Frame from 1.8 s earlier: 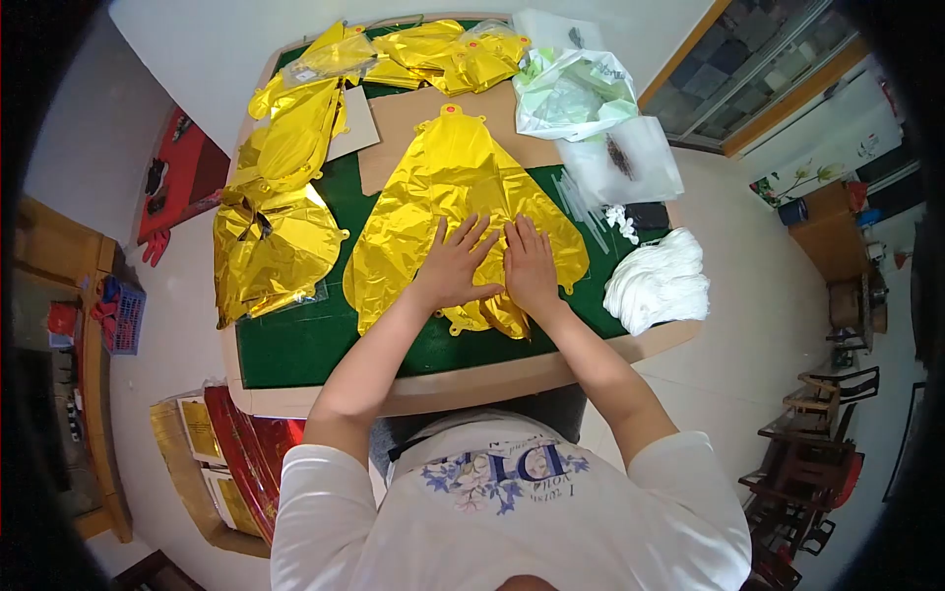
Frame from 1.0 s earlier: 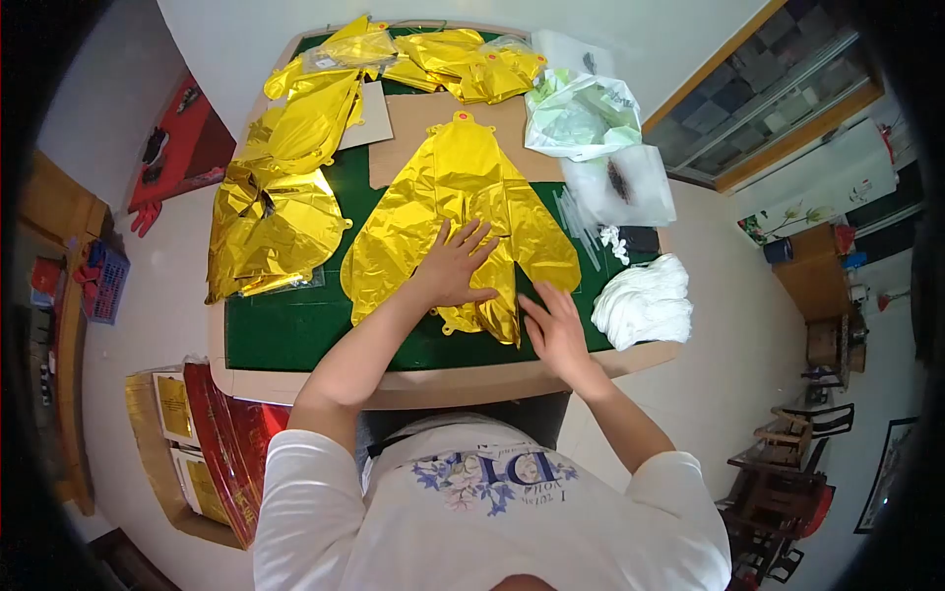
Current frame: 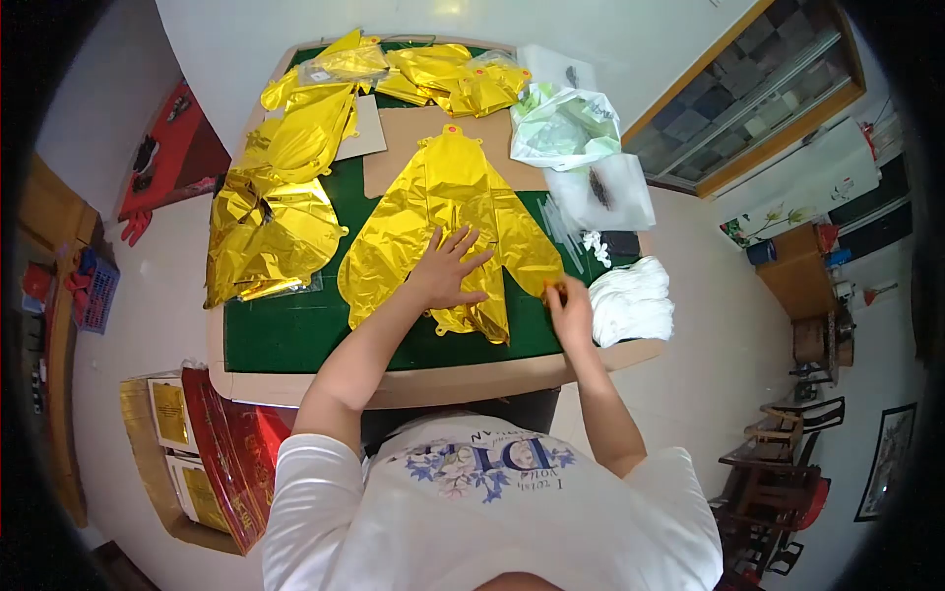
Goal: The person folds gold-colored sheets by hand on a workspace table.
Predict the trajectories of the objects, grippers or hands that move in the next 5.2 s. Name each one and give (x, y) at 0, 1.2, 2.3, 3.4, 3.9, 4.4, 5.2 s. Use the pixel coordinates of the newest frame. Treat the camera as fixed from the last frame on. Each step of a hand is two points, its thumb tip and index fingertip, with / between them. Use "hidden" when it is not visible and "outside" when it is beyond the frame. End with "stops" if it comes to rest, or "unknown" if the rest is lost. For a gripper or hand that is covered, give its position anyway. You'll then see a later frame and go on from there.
gold foil balloon sheet: (455, 226) (438, 223) (439, 221) (435, 221) (435, 226) (437, 226) (444, 224)
left hand: (482, 296)/(490, 252) (487, 302)/(488, 253) (483, 303)/(479, 249) (483, 304)/(484, 251) (445, 224)/(476, 229) (486, 297)/(485, 255) (426, 223)/(432, 198)
right hand: (551, 290)/(559, 279) (500, 221)/(499, 199) (500, 196)/(499, 185) (486, 189)/(490, 173) (512, 243)/(500, 223) (519, 271)/(504, 250) (513, 279)/(497, 259)

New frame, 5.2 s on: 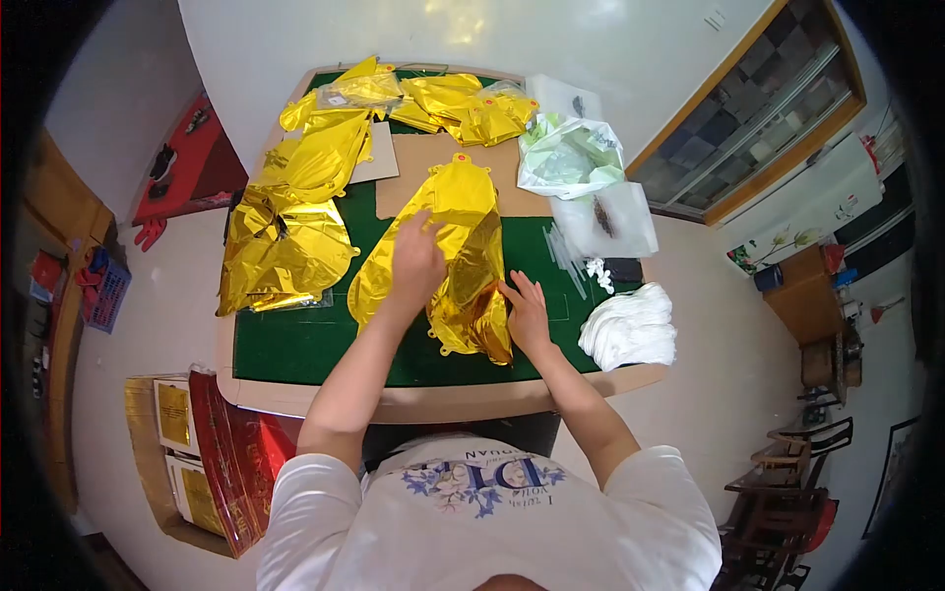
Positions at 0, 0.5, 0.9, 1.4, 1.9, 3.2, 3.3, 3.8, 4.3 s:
left hand: (434, 246)/(440, 223) (501, 330)/(499, 298) (501, 330)/(500, 297) (501, 331)/(501, 298) (501, 330)/(501, 298) (500, 328)/(497, 290) (499, 328)/(497, 290) (485, 336)/(482, 301) (446, 289)/(439, 260)
right hand: (516, 304)/(502, 284) (515, 298)/(503, 278) (499, 236)/(497, 214) (493, 219)/(496, 200) (493, 213)/(503, 192) (501, 290)/(502, 264) (497, 293)/(495, 268) (498, 292)/(496, 267) (486, 294)/(484, 268)

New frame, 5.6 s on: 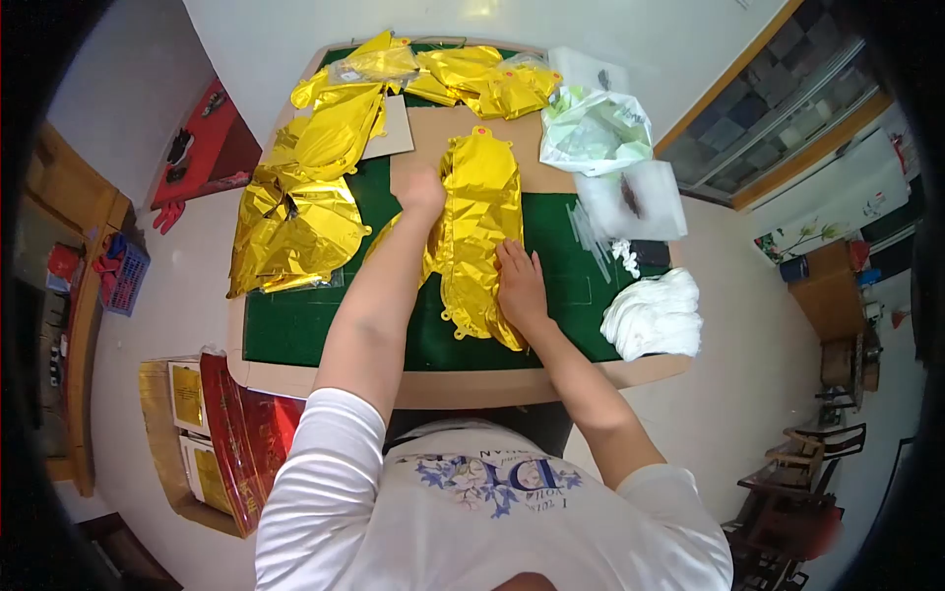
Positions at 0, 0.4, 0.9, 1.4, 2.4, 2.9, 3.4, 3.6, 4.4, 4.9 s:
left hand: (443, 185)/(429, 179) (419, 204)/(399, 201) (435, 197)/(442, 211) (417, 266)/(414, 253) (451, 294)/(454, 259) (432, 199)/(422, 204) (440, 275)/(434, 242) (442, 309)/(447, 269) (424, 243)/(432, 224) (441, 233)/(442, 210)

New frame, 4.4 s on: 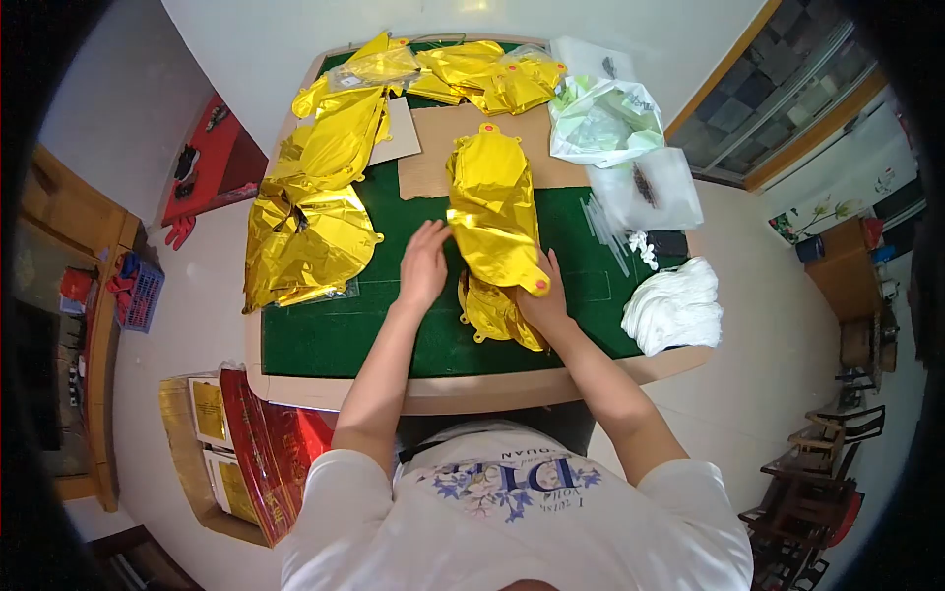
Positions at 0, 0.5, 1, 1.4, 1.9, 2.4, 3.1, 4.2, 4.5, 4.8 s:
left hand: (437, 247)/(445, 228) (454, 236)/(453, 213) (471, 216)/(462, 190) (470, 229)/(470, 215) (481, 224)/(477, 205) (500, 260)/(496, 229) (491, 231)/(486, 203) (471, 179)/(465, 158) (472, 179)/(463, 156) (468, 176)/(456, 153)
right hand: (507, 278)/(511, 249) (514, 280)/(523, 242) (508, 282)/(516, 248) (523, 278)/(530, 243) (523, 280)/(528, 241) (528, 275)/(524, 240) (519, 264)/(513, 241) stops

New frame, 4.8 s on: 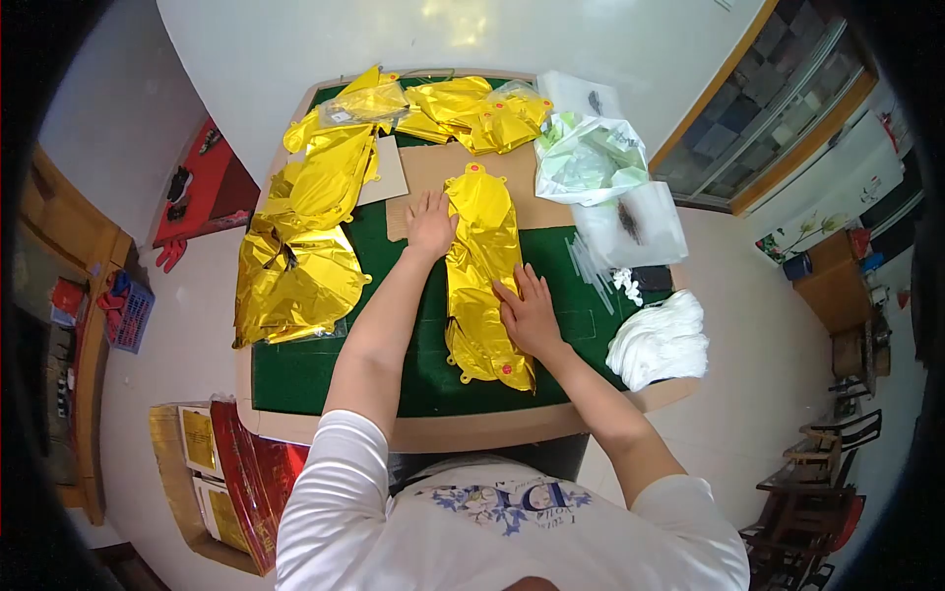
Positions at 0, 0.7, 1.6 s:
left hand: (455, 217)/(443, 194) (454, 214)/(446, 190) (462, 312)/(456, 281)

